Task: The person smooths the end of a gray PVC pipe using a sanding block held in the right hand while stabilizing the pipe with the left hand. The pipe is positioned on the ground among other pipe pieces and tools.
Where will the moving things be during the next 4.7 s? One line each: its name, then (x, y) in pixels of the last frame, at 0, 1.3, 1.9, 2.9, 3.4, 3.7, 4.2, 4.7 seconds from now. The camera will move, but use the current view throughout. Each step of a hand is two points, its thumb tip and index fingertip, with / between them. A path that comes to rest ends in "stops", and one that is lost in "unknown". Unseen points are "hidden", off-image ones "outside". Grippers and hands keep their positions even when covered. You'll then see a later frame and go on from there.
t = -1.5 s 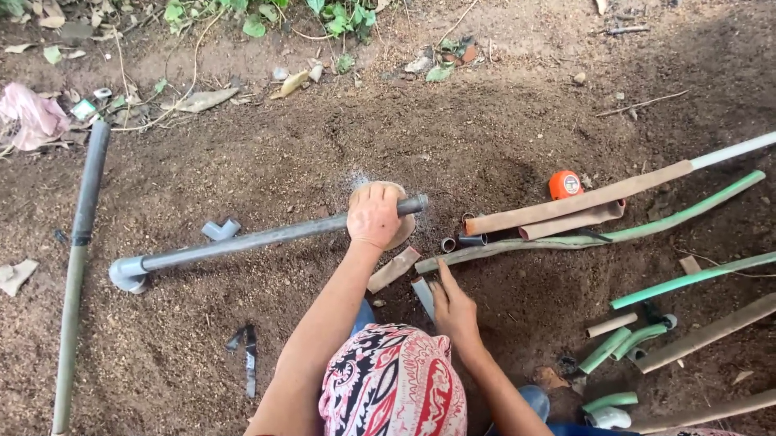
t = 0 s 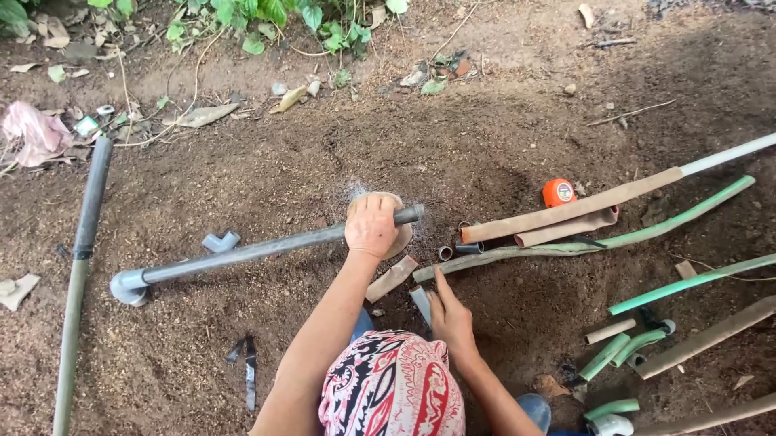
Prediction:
gray PVC pipe with elbow: (269, 247) (266, 248) (257, 250) (249, 254) (266, 236) (271, 247) stops
thin hacksaw blade: (428, 245) (425, 227) (424, 219) (416, 231) (424, 236) (425, 246) (423, 242) (421, 249)
right hand: (430, 299)/(435, 269) (429, 279)/(430, 250) (428, 268)/(431, 240) (419, 276)/(423, 250) (427, 281)/(430, 255) (432, 297)/(433, 269) (429, 296)/(431, 268) (427, 304)/(431, 275)

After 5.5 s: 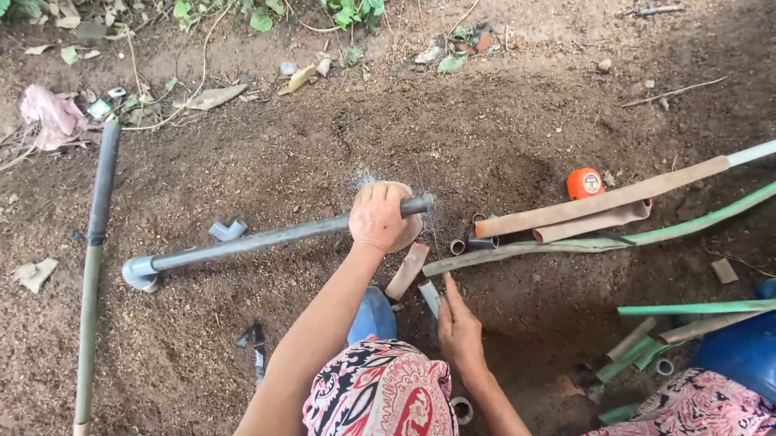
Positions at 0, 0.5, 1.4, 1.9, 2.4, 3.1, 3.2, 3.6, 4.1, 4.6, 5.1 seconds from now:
right hand: (441, 308)/(447, 277) (439, 294)/(443, 264) (442, 303)/(447, 275) (441, 300)/(445, 273) (443, 288)/(446, 260) (443, 291)/(446, 263) (444, 295)/(449, 268) (445, 303)/(450, 275) (446, 302)/(451, 273) (442, 284)/(444, 257) (441, 282)/(445, 255)

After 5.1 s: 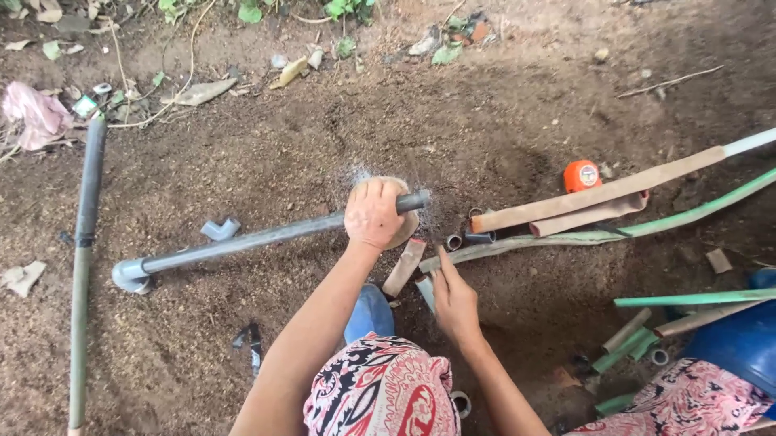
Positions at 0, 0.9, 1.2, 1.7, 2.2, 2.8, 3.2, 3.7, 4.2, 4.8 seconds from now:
thin hacksaw blade: (432, 225) (431, 224) (435, 234) (434, 229) (435, 226) (429, 204) (430, 213) (429, 207) (431, 208) (437, 223)
right hand: (438, 277)/(441, 250) (440, 276)/(440, 249) (440, 297)/(444, 268) (440, 291)/(445, 263) (440, 286)/(444, 256) (436, 252)/(437, 225) (437, 265)/(438, 236) (435, 253)/(436, 226) (436, 259)/(437, 230) (440, 279)/(444, 251)

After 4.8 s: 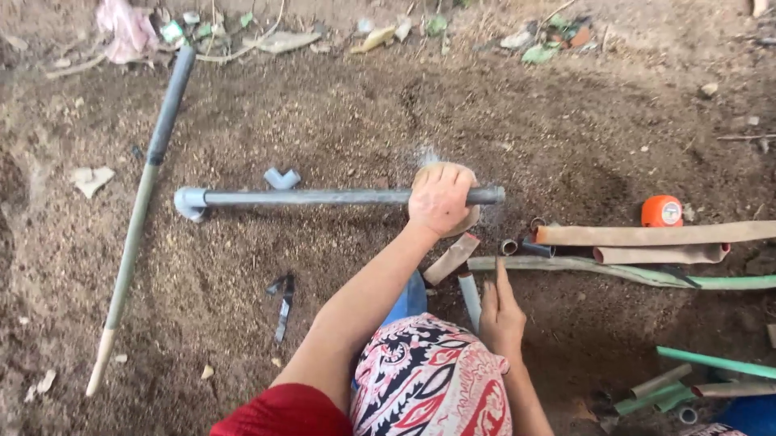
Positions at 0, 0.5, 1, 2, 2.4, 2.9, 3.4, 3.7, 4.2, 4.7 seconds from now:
thin hacksaw blade: (498, 230) (496, 233) (495, 240) (494, 240) (495, 236) (497, 237) (495, 239) (496, 211) (497, 219) (494, 226)
right hand: (487, 287)/(498, 260) (486, 289)/(496, 262) (487, 303)/(499, 275) (488, 300)/(497, 273) (489, 297)/(497, 268) (491, 297)/(501, 268) (486, 299)/(498, 271) (491, 265)/(499, 236) (489, 274)/(498, 245) (487, 283)/(495, 254)

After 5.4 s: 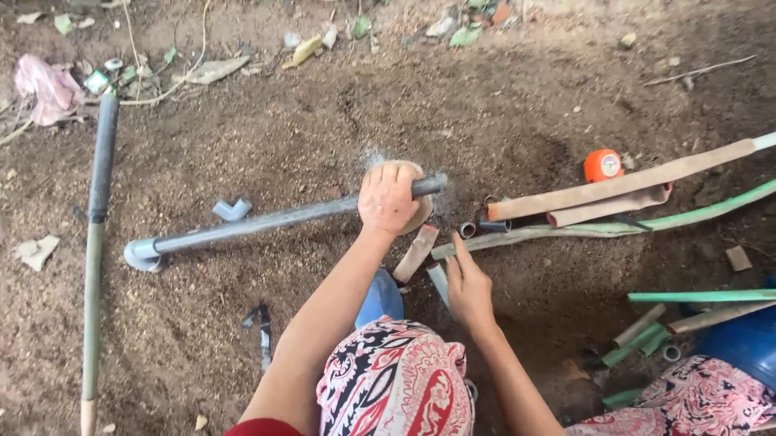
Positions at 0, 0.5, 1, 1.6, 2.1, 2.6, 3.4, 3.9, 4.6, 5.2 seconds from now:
right hand: (454, 264)/(455, 234) (450, 255)/(452, 226) (449, 256)/(451, 229) (450, 253)/(450, 223) (448, 258)/(451, 230) (449, 272)/(451, 242) (448, 249)/(450, 218) (447, 249)/(450, 218) (456, 284)/(459, 256) (452, 264)/(453, 234)

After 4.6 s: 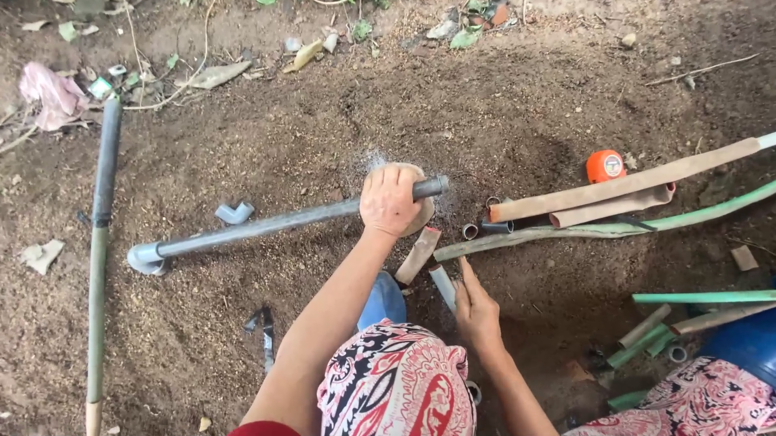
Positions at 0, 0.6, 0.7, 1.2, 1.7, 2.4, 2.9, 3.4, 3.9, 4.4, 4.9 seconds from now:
thin hacksaw blade: (451, 225) (447, 214) (446, 202) (447, 204) (447, 209) (451, 216) (450, 210) (449, 202) (447, 198) (447, 197) (448, 209)
right hand: (457, 288)/(462, 260) (454, 268)/(456, 238) (453, 253)/(454, 224) (452, 258)/(453, 228) (452, 267)/(455, 238) (456, 272)/(459, 245) (458, 266)/(458, 238) (455, 258)/(457, 229) (453, 250)/(454, 221) (448, 253)/(452, 224) (453, 264)/(455, 235)

